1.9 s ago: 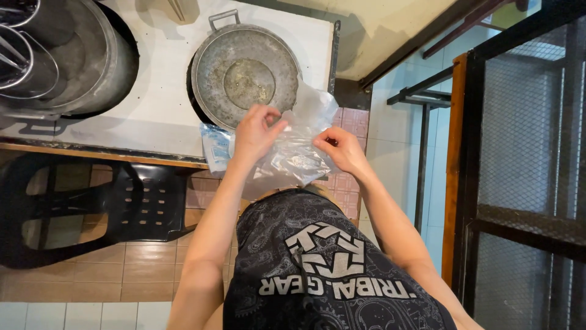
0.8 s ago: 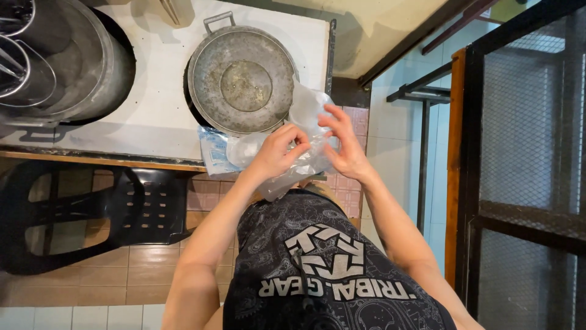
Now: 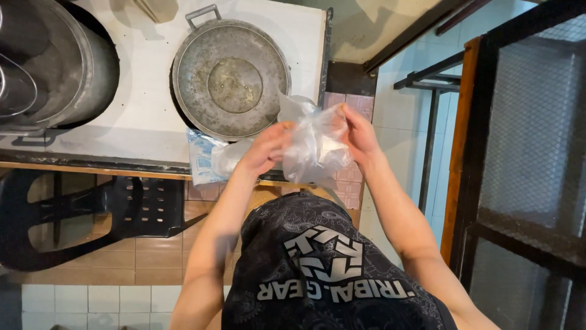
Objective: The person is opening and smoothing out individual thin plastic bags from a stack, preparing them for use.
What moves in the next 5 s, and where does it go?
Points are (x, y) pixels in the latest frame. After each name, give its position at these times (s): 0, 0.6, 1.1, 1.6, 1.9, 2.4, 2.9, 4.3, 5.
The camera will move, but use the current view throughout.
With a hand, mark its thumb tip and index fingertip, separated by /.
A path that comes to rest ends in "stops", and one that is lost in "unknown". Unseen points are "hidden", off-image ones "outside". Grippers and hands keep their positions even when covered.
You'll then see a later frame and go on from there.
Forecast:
thin clear plastic bag: (313, 145) (297, 120) (294, 111) stops
thin clear plastic bag: hidden hidden hidden hidden hidden (188, 187) (214, 181) (249, 159) (255, 144)
thin clear plastic bag: hidden hidden hidden hidden hidden hidden (207, 190) (54, 193) (253, 207)
blue-printed pack of plastic bags: (205, 157) (205, 157) (205, 157) (195, 156) (197, 155) (196, 155) (171, 170) (186, 173) (186, 173)
left hand: (290, 131)/(294, 124) (281, 116)/(281, 116) (282, 172)/(282, 169) (204, 192)/(200, 194) (203, 189)/(190, 188) (207, 185)/(183, 178) (178, 189)/(158, 170) (14, 198)/(21, 205) (271, 161)/(270, 161)
right hand: (344, 104)/(341, 117) (308, 109)/(306, 111) (312, 118)/(310, 121) (216, 193)/(204, 176) (217, 179)/(217, 177) (199, 194)/(204, 192) (217, 149)/(217, 147) (297, 156)/(298, 158) (281, 169)/(283, 160)

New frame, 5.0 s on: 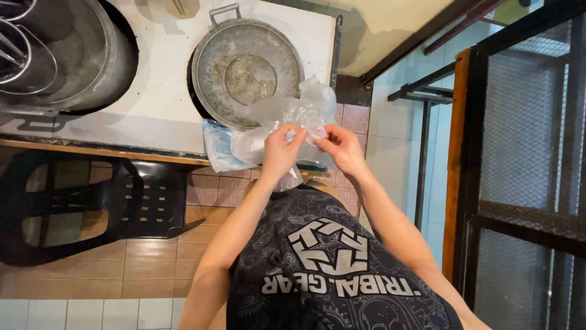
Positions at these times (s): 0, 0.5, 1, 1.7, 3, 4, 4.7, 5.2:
thin clear plastic bag: (291, 116) (296, 115) (322, 139) (320, 140) (326, 142) (347, 138) (317, 122) (325, 95)
thin clear plastic bag: (287, 177) (285, 179) (290, 175) (290, 176) (282, 169) hidden hidden (312, 132)
left hand: (306, 132)/(305, 132) (309, 131)/(303, 129) (310, 127)/(304, 138) (315, 130)/(312, 136) (327, 139)/(320, 140) (317, 110)/(318, 124) (295, 115)/(290, 122) (300, 110)/(295, 102)
right hand: (315, 140)/(317, 132) (314, 142)/(323, 143) (355, 119)/(350, 130) (308, 146)/(319, 142) (345, 138)/(341, 115) (358, 108)/(351, 121) (320, 108)/(321, 111) (364, 98)/(364, 96)

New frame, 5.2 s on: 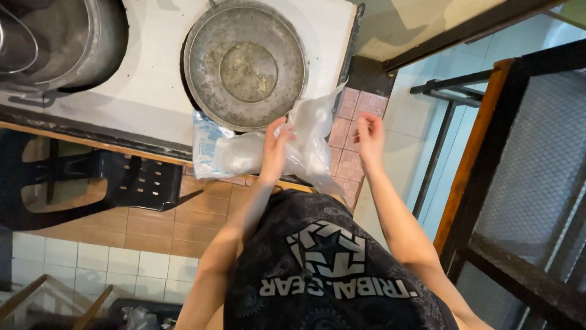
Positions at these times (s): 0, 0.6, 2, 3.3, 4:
thin clear plastic bag: (295, 158) (280, 161) (295, 162) (315, 134) (306, 121)
left hand: (285, 132)/(283, 120) (263, 142)/(265, 146) (259, 159)/(254, 159) (301, 111)/(302, 114) (287, 149)/(285, 139)
right hand: (362, 120)/(363, 117) (316, 157)/(312, 136) (335, 159)/(332, 163) (332, 103)/(333, 108) (346, 112)/(347, 125)

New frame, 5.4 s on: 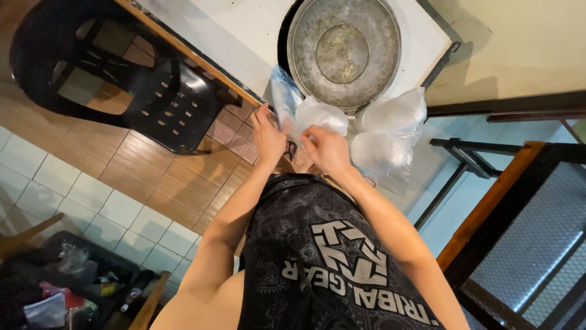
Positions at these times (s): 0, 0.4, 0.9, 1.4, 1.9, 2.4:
thin clear plastic bag: (291, 126) (352, 128) (383, 117) (390, 117) (368, 109) (380, 131)
blue-printed pack of plastic bags: (285, 96) (287, 95) (325, 99) stops
left hand: (286, 132)/(267, 108) (285, 127)/(274, 108) (368, 132)/(370, 98) (348, 102)/(341, 106) (322, 94)/(320, 91) (402, 133)/(385, 131)
right hand: (303, 139)/(304, 136) (423, 110)/(420, 114) (424, 102)/(422, 104) (469, 122)/(463, 123) (414, 129)/(408, 139) (382, 145)/(393, 146)

